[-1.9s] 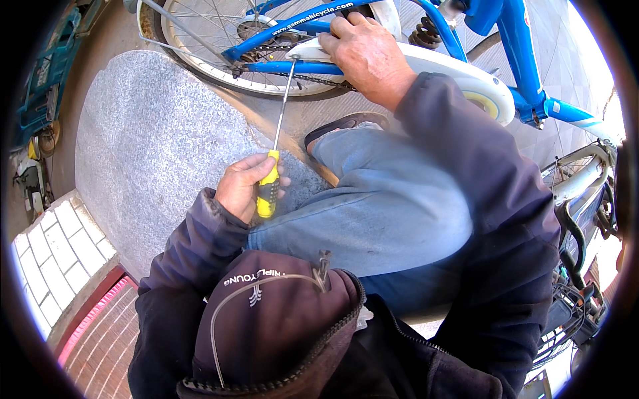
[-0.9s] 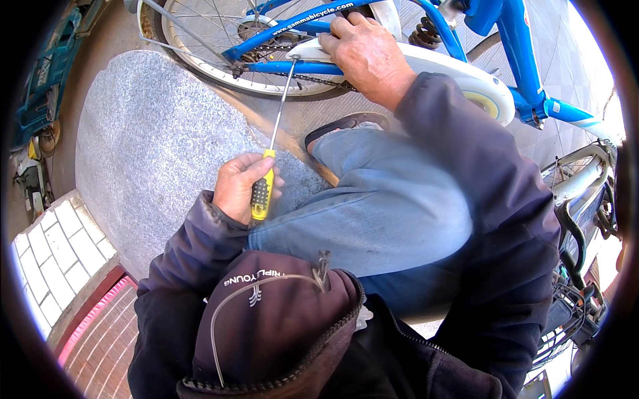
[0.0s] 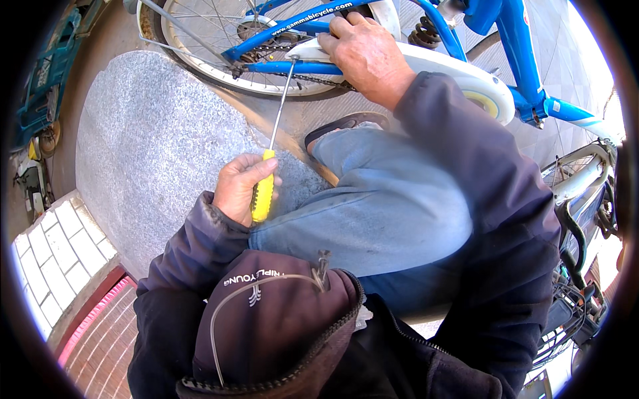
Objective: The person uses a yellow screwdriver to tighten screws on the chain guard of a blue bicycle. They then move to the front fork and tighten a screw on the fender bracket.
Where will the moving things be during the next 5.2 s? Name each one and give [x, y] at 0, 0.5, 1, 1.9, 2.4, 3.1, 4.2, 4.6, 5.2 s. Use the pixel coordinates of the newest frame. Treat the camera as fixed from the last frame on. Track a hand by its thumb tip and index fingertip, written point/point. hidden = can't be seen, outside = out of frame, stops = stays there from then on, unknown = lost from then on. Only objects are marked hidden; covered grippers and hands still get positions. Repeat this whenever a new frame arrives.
left hand: [272, 161]/[271, 161] [266, 159]/[275, 162] [267, 157]/[280, 160] [277, 171]/[284, 166] [281, 176]/[287, 168] [279, 188]/[279, 177] [273, 184]/[274, 170] [266, 172]/[275, 160] [255, 168]/[279, 171]

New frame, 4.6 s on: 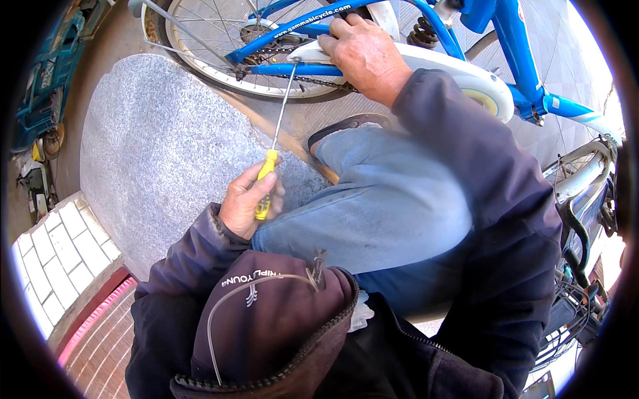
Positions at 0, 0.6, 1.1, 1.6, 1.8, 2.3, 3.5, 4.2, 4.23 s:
left hand: [269, 172]/[278, 161] [259, 168]/[282, 171] [267, 172]/[278, 170] [251, 161]/[277, 167] [255, 164]/[277, 170] [264, 167]/[273, 166] [268, 162]/[277, 163] [272, 166]/[277, 164] [274, 166]/[278, 164]

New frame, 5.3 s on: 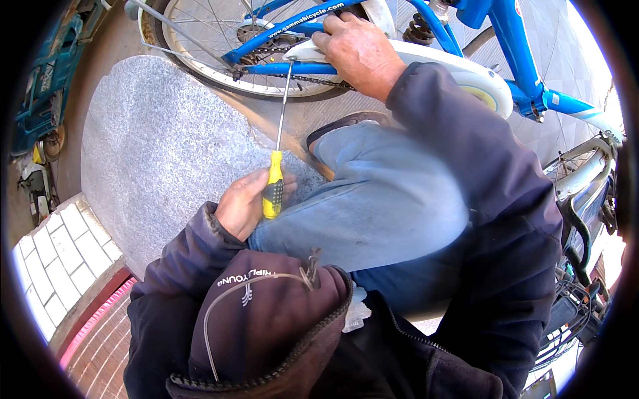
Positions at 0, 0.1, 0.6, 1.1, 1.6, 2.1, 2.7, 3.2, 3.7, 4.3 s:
yellow-handled screwdriver: [277, 157] [276, 156] [277, 155] [270, 154] [265, 154] stops
left hand: [265, 169]/[286, 169] [266, 171]/[284, 170] [273, 190]/[285, 186] [275, 189]/[273, 177] [249, 168]/[273, 179] [263, 172]/[265, 170] [252, 164]/[265, 167] [258, 165]/[264, 163] [254, 160]/[267, 165] [254, 152]/[273, 162]

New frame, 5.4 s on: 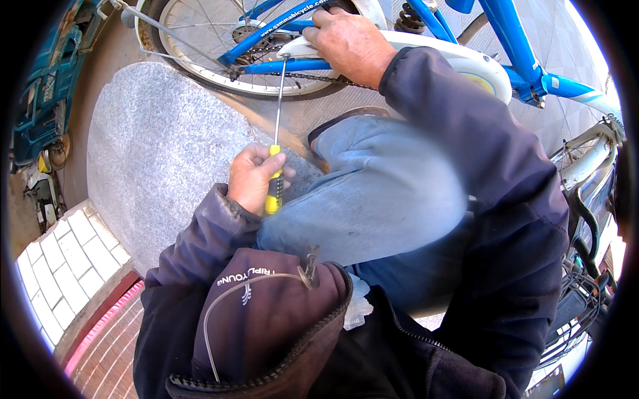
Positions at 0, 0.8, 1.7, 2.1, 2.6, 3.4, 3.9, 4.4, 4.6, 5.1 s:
left hand: [282, 155]/[279, 156] [264, 168]/[283, 169] [278, 183]/[281, 172] [267, 181]/[282, 174] [274, 185]/[277, 174] [271, 181]/[281, 174] [275, 184]/[275, 174] [268, 179]/[279, 174] stops

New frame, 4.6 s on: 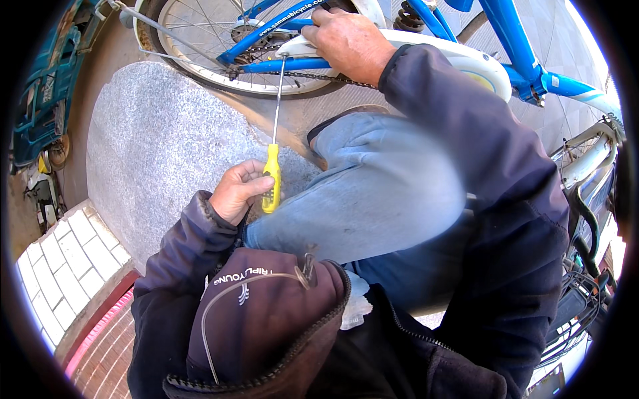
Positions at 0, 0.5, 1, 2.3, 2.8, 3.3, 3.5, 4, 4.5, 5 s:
left hand: [271, 179]/[275, 173] [270, 176]/[277, 170] [271, 181]/[276, 169] [265, 179]/[274, 168] [272, 180]/[273, 168] [265, 172]/[277, 170] [266, 169]/[285, 174] [273, 170]/[283, 175] [269, 170]/[281, 172] [254, 164]/[279, 166]

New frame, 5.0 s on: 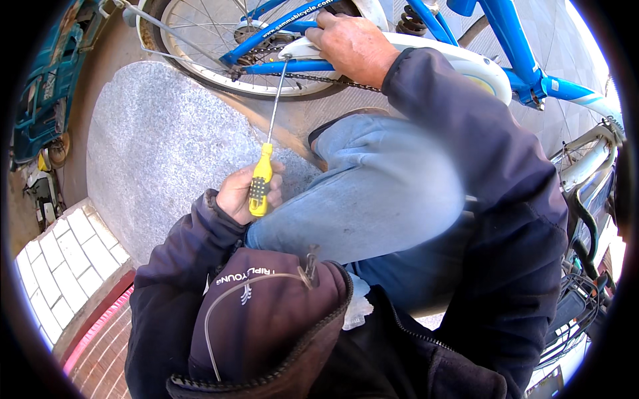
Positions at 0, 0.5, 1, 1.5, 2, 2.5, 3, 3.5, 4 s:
left hand: [256, 164]/[281, 167] [279, 160]/[280, 175] [271, 160]/[267, 167] [275, 160]/[271, 166] [273, 166]/[268, 171] [274, 167]/[269, 173] [276, 167]/[269, 175] [272, 159]/[271, 166] [271, 177]/[277, 174]

